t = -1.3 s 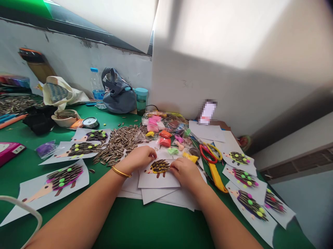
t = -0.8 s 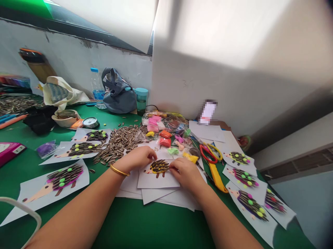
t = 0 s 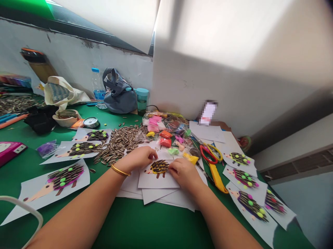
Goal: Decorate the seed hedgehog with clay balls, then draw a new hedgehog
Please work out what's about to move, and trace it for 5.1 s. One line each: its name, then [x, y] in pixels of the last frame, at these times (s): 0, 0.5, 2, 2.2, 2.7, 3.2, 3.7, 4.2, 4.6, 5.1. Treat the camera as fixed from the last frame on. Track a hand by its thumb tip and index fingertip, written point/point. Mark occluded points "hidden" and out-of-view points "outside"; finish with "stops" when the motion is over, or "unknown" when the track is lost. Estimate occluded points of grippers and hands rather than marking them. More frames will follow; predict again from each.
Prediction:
left hand: [151, 160]/[157, 160] [151, 160]/[157, 160] [151, 160]/[157, 160] [151, 160]/[157, 160] [151, 160]/[157, 160] [148, 160]/[150, 159] [148, 160]/[149, 161] [152, 156]/[152, 158] [151, 160]/[152, 161] [153, 160]/[153, 161]
right hand: [170, 169]/[169, 170] [171, 169]/[169, 170] [167, 169]/[166, 171] [170, 169]/[169, 168] [169, 169]/[168, 170] [177, 161]/[175, 162] [177, 161]/[176, 163] [180, 156]/[178, 158] [178, 163]/[175, 165] [187, 154]/[184, 154]

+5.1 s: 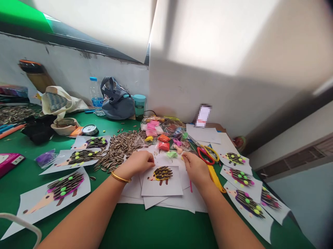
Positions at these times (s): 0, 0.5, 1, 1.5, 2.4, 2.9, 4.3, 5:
bag of yellow clay: [190, 161] [190, 161] [190, 161] [186, 160] [171, 160] [173, 162] [178, 163] [186, 161]
left hand: [153, 164]/[152, 165] [153, 154]/[157, 151] [166, 164]/[172, 160] [153, 148]/[157, 147] [169, 159]/[169, 155] [171, 163]/[174, 161] [168, 159]/[167, 162] [176, 162]/[178, 159]
right hand: [186, 157]/[182, 157] [200, 151]/[197, 149] [165, 164]/[159, 151] [186, 161]/[189, 160] [171, 163]/[171, 163] [173, 163]/[173, 165] [178, 163]/[177, 159] [181, 160]/[180, 145]

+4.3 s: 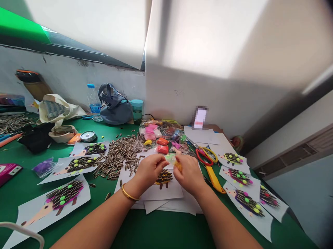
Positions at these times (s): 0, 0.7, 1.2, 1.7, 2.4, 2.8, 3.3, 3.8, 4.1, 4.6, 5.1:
bag of yellow clay: [178, 166] [185, 164] stops
small yellow clay ball: hidden hidden hidden hidden [167, 167] [167, 166] [167, 166] [167, 165] [166, 166] [171, 162] [173, 161]
left hand: [167, 163]/[166, 165] [175, 165]/[177, 162] unknown
right hand: [177, 166]/[176, 162] [180, 162]/[178, 148] unknown

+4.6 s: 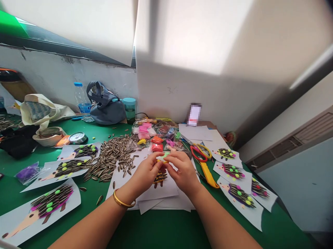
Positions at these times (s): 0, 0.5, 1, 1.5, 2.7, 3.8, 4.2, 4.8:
small yellow clay ball: [164, 161] [166, 160] [143, 167] hidden hidden hidden [168, 163] [154, 174]
small yellow clay ball: hidden hidden [148, 152] [152, 157] hidden hidden [147, 160] [141, 161]
left hand: [163, 161]/[166, 158] [164, 160]/[165, 159] [135, 147]/[153, 145] [132, 147]/[155, 145] [138, 150]/[157, 149] [143, 150]/[160, 151] [138, 143]/[151, 144] [137, 145]/[145, 147]
right hand: [168, 164]/[164, 160] [171, 163]/[167, 157] [143, 194]/[140, 171] [141, 211]/[141, 167] [144, 199]/[140, 174] [151, 176]/[143, 169] [166, 163]/[166, 163] [158, 174]/[156, 174]

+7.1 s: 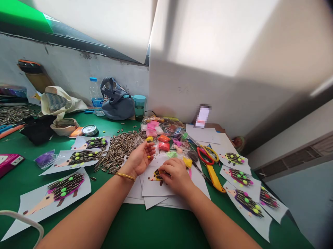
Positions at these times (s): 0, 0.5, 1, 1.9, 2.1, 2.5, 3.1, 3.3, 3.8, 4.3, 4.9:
small yellow clay ball: [149, 157] [149, 157] hidden hidden hidden [159, 167] [169, 164] [173, 163] [174, 170] [172, 171] [171, 171]
left hand: [146, 142]/[153, 144] [147, 142]/[154, 144] [146, 141]/[163, 141] [148, 142]/[168, 143] [146, 142]/[166, 142] [145, 140]/[165, 140] [174, 160]/[171, 166] [172, 158]/[172, 164] [159, 147]/[160, 153] stops
right hand: [161, 173]/[159, 172] [160, 173]/[160, 173] [147, 191]/[152, 157] [150, 195]/[153, 158] [149, 200]/[150, 163] [166, 171]/[159, 159] [172, 167]/[172, 158] [176, 164]/[173, 161] [177, 171]/[174, 171] [174, 172]/[171, 172] [174, 173]/[171, 172]

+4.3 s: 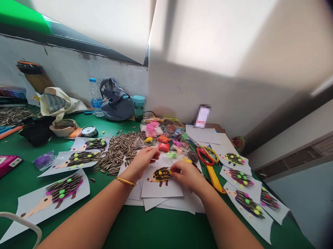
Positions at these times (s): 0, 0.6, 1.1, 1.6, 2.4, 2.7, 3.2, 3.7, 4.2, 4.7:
bag of red clay: [164, 147] [164, 147] [164, 147] [164, 147] [164, 147] [164, 147] [160, 146] [161, 144] [165, 153] [164, 154]
left hand: [160, 149]/[160, 154] [160, 149]/[160, 154] [159, 149]/[160, 154] [159, 148]/[159, 154] [157, 146]/[152, 156] [157, 148]/[153, 156] [157, 148]/[153, 157] [155, 145]/[154, 150] [162, 151]/[162, 153] [161, 153]/[161, 151]
right hand: [174, 172]/[171, 173] [173, 174]/[171, 173] [174, 173]/[170, 173] [172, 171]/[170, 170] [201, 148]/[196, 149] [189, 151]/[185, 149] [163, 148]/[164, 145] [164, 148]/[163, 143] [166, 156]/[165, 149] [168, 155]/[164, 153]

